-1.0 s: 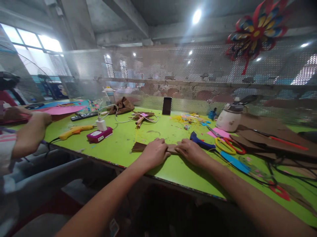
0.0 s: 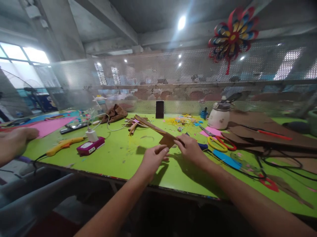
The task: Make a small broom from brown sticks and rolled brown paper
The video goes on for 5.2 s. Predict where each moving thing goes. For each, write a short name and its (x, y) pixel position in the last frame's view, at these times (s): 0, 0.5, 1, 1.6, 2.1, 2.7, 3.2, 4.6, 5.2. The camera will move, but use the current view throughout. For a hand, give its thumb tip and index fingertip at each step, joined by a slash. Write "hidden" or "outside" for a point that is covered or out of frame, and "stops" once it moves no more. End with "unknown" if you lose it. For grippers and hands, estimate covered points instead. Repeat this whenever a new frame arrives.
brown paper-wrapped stick broom: (162, 134) (162, 129) (166, 126) stops
left hand: (169, 149)/(170, 149) (174, 131)/(175, 133) (177, 126)/(177, 127) (175, 123)/(175, 126) (175, 122)/(175, 125) (174, 120)/(176, 127) (180, 127)/(179, 125) (177, 126)/(174, 125) (175, 126)/(173, 125)
right hand: (175, 142)/(174, 144) (177, 141)/(174, 140) (178, 139)/(177, 140) (179, 135)/(175, 131) (177, 134)/(173, 135) (177, 134)/(173, 135) (179, 133)/(176, 136) (179, 136)/(181, 142) (177, 135)/(178, 143)

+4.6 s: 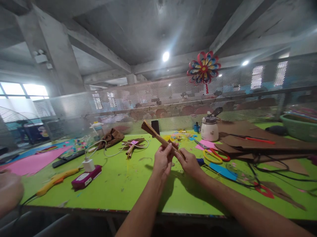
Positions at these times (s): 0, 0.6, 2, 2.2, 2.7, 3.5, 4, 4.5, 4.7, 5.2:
brown paper-wrapped stick broom: (165, 143) (164, 143) (168, 144) (170, 144) (171, 141) (171, 142) (173, 144) (169, 146) stops
left hand: (172, 144)/(170, 143) (171, 144)/(169, 144) (175, 147)/(173, 145) (174, 147)/(176, 145) (176, 145)/(177, 143) (176, 145)/(177, 145) (177, 147)/(178, 146) (173, 148)/(174, 147) stops
right hand: (176, 154)/(179, 159) (174, 153)/(177, 161) (175, 153)/(173, 154) (176, 151)/(175, 154) (178, 149)/(176, 151) (176, 150)/(176, 155) (177, 150)/(176, 156) (184, 144)/(183, 150) (189, 140)/(190, 145) (181, 162)/(179, 157)

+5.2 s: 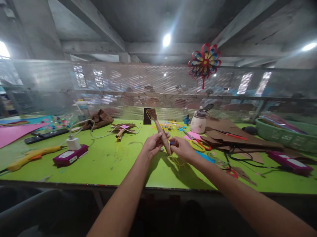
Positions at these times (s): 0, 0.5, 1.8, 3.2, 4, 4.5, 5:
brown paper-wrapped stick broom: (161, 133) (159, 131) (158, 127) (158, 134) (166, 136) (168, 133) (170, 132)
blue hot glue gun: (172, 143) (172, 143) (172, 143) (186, 129) (177, 134) (182, 127) (181, 131)
left hand: (162, 134)/(165, 133) (159, 131)/(162, 129) (158, 128)/(162, 125) (159, 134)/(161, 132) (168, 135)/(170, 135) (170, 133)/(172, 133) (171, 133)/(174, 133)
right hand: (171, 148)/(169, 143) (171, 152)/(166, 150) (208, 133)/(207, 137) (188, 136)/(184, 134) (182, 141)/(179, 134) (180, 133)/(179, 133) (178, 137)/(178, 135)

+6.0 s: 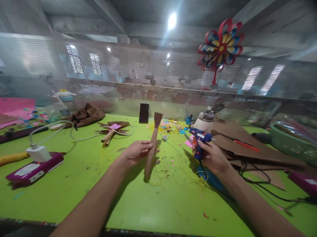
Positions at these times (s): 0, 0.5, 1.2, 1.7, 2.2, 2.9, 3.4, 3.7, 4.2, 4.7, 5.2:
brown paper-wrapped stick broom: (153, 144) (149, 135) (155, 146) stops
blue hot glue gun: (201, 138) (200, 137) (192, 150) (190, 151) (191, 151) (193, 149) stops
left hand: (155, 146)/(156, 145) (152, 139)/(153, 137) (157, 146)/(159, 145) (160, 148)/(162, 147) (159, 147)/(162, 147) (160, 148)/(162, 147) (160, 147)/(162, 146) (160, 148)/(162, 147) (160, 147)/(162, 146) stops
right hand: (199, 142)/(195, 141) (203, 142)/(195, 139) (194, 157)/(185, 159) (191, 157)/(186, 164) (193, 158)/(189, 167) (195, 156)/(190, 163) (194, 155)/(187, 162) (193, 154)/(186, 161) (194, 155)/(190, 166) (193, 154)/(187, 160) (194, 153)/(187, 159)

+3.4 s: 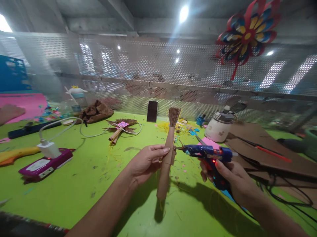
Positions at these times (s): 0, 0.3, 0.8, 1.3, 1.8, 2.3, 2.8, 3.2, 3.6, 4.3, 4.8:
right hand: (214, 163)/(204, 171) (212, 163)/(202, 169) (214, 165)/(208, 176) (213, 162)/(204, 168) (214, 162)/(205, 168) (215, 162)/(204, 165) (216, 161)/(205, 167) (214, 166)/(204, 172) (214, 168)/(206, 177) (213, 169)/(208, 182) (215, 164)/(207, 171)

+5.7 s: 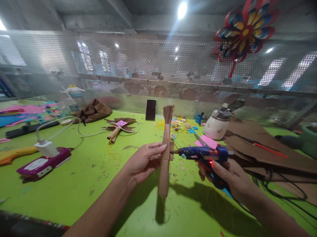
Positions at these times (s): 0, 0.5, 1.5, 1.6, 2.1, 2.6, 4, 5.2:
blue hot glue gun: (207, 155) (208, 154) (211, 156) (211, 153) (211, 157) (212, 158) (213, 162) (209, 163)
right hand: (210, 164)/(205, 176) (211, 164)/(206, 175) (215, 166)/(209, 175) (215, 164)/(208, 173) (215, 167)/(210, 178) (216, 169)/(212, 180) (218, 174)/(213, 180) (212, 175)/(209, 180)

